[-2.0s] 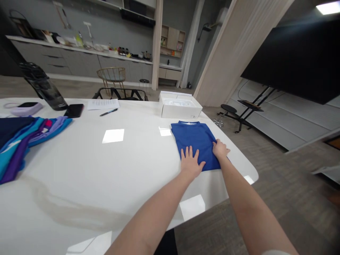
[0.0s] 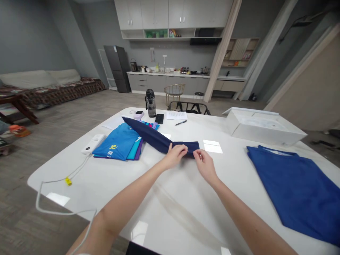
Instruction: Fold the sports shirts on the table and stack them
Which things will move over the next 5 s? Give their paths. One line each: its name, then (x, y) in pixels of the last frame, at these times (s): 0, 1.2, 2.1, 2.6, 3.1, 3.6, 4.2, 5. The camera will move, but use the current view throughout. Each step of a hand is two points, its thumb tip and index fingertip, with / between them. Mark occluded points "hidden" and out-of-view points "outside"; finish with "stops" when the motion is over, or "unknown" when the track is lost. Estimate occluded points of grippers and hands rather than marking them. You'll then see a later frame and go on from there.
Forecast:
navy shirt with patterned shoulders: (159, 141) (206, 185) (202, 186) (195, 179) (194, 180) (190, 177) (190, 176) (197, 173)
left hand: (185, 151)/(187, 153) (209, 150)/(207, 144) (192, 138)/(191, 139) (184, 142)/(184, 135) (183, 136)/(183, 136) unknown
right hand: (195, 152)/(193, 154) (198, 189)/(201, 187) (207, 162)/(207, 164) (192, 156)/(194, 153) (195, 149)/(196, 149) (195, 149)/(194, 143) (206, 141)/(207, 144) (227, 143)/(225, 143)

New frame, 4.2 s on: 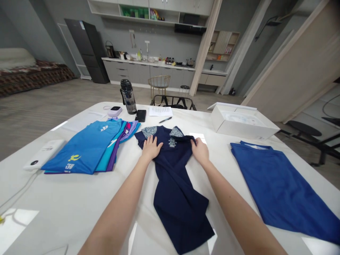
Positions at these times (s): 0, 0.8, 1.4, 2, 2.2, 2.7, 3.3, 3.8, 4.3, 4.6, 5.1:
navy shirt with patterned shoulders: (174, 183) (183, 177) (181, 178) (184, 165) (184, 167) (185, 163) (184, 171) (182, 189) (184, 194) (187, 192) (187, 192)
left hand: (162, 143)/(157, 138) (168, 146)/(161, 138) (167, 144)/(159, 137) (166, 136)/(163, 131) (175, 143)/(176, 139) (185, 180)/(191, 175) (169, 213)/(177, 211) (133, 242)/(137, 241) (150, 241)/(144, 240) (162, 243)/(168, 213) (186, 181)/(185, 167)
right hand: (192, 141)/(193, 143) (213, 141)/(211, 141) (189, 147)/(193, 141) (192, 141)/(195, 136) (189, 147)/(189, 143) (195, 173)/(192, 172) (190, 214)/(186, 212) (216, 222)/(222, 228) outside/(216, 249) (214, 247)/(207, 225) (200, 170)/(200, 166)

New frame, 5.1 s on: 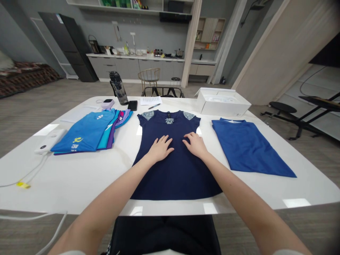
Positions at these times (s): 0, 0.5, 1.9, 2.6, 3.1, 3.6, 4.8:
navy shirt with patterned shoulders: (173, 152) (173, 152) (168, 145) (162, 152) (161, 151) (160, 153) (161, 156)
left hand: (173, 148)/(172, 139) (178, 131)/(176, 126) (189, 130)/(189, 133) (181, 155)/(187, 148) (194, 176)/(198, 173) (199, 183)/(202, 184) (185, 196)/(184, 196)
right hand: (184, 140)/(184, 138) (192, 122)/(193, 121) unknown

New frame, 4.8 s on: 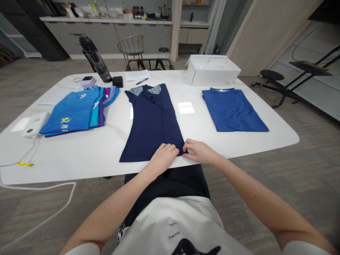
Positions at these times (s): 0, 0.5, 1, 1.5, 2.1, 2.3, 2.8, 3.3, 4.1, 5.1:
navy shirt with patterned shoulders: (153, 123) (154, 124) (154, 123) (154, 126) (154, 126) (154, 126) (146, 122) (145, 122) (163, 124) (163, 126)
left hand: (178, 153)/(177, 154) (173, 160)/(176, 156) (171, 159)/(174, 158) (160, 135)/(161, 133) (151, 96)/(147, 93) (140, 95)/(135, 90) (134, 97)/(130, 101) (134, 98)/(133, 100) (164, 102)/(163, 98) (156, 118)/(155, 110)
right hand: (184, 155)/(185, 152) (187, 157)/(183, 155) (187, 158)/(181, 157) (172, 133)/(172, 134) (163, 99)/(164, 99) (161, 98)/(163, 99) (131, 91)/(133, 92) (131, 89)/(133, 91) (168, 89)/(169, 89) (167, 103)/(164, 100)

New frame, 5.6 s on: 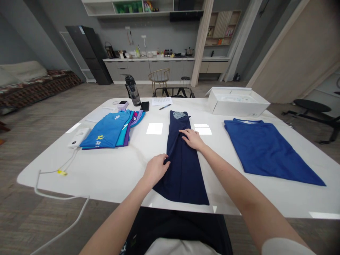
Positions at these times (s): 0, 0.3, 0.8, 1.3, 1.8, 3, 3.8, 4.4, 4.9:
navy shirt with patterned shoulders: (183, 159) (183, 157) (182, 156) (182, 154) (183, 156) (183, 156) (181, 134) (180, 121) (181, 127)
left hand: (168, 161)/(168, 157) (165, 178)/(168, 173) (186, 194)/(192, 188) (184, 198)/(187, 193) (169, 200)/(175, 194) (168, 191)/(173, 195) (174, 129)/(172, 130) (173, 109)/(169, 104) (178, 118)/(178, 113)
right hand: (183, 136)/(180, 131) (183, 135)/(179, 132) (180, 143)/(180, 136) (190, 175)/(183, 172) (197, 195)/(192, 195) (207, 192)/(205, 192) (187, 128)/(192, 132) (189, 110)/(191, 111) (182, 116)/(180, 112)

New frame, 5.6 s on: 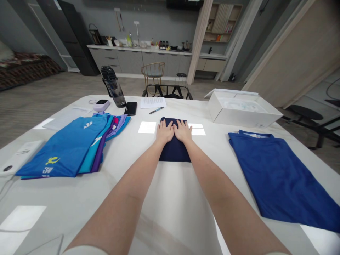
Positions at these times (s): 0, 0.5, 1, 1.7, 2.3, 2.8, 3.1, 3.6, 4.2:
navy shirt with patterned shoulders: (175, 142) (175, 142) (175, 142) (174, 151) (175, 183) (174, 178) (176, 178) (257, 217) (339, 235)
left hand: (173, 126)/(172, 121) (175, 133)/(175, 130) (169, 158)/(166, 145) (157, 170)/(153, 173) (160, 161)/(153, 160) (167, 150)/(162, 149) (167, 147)/(166, 144) (261, 173)/(253, 164) (318, 182)/(305, 177)
right hand: (175, 125)/(177, 120) (177, 135)/(176, 129) (179, 154)/(182, 143) (188, 171)/(193, 176) (189, 163)/(192, 165) (183, 152)/(185, 153) (193, 151)/(191, 149) (323, 208)/(304, 193) outside

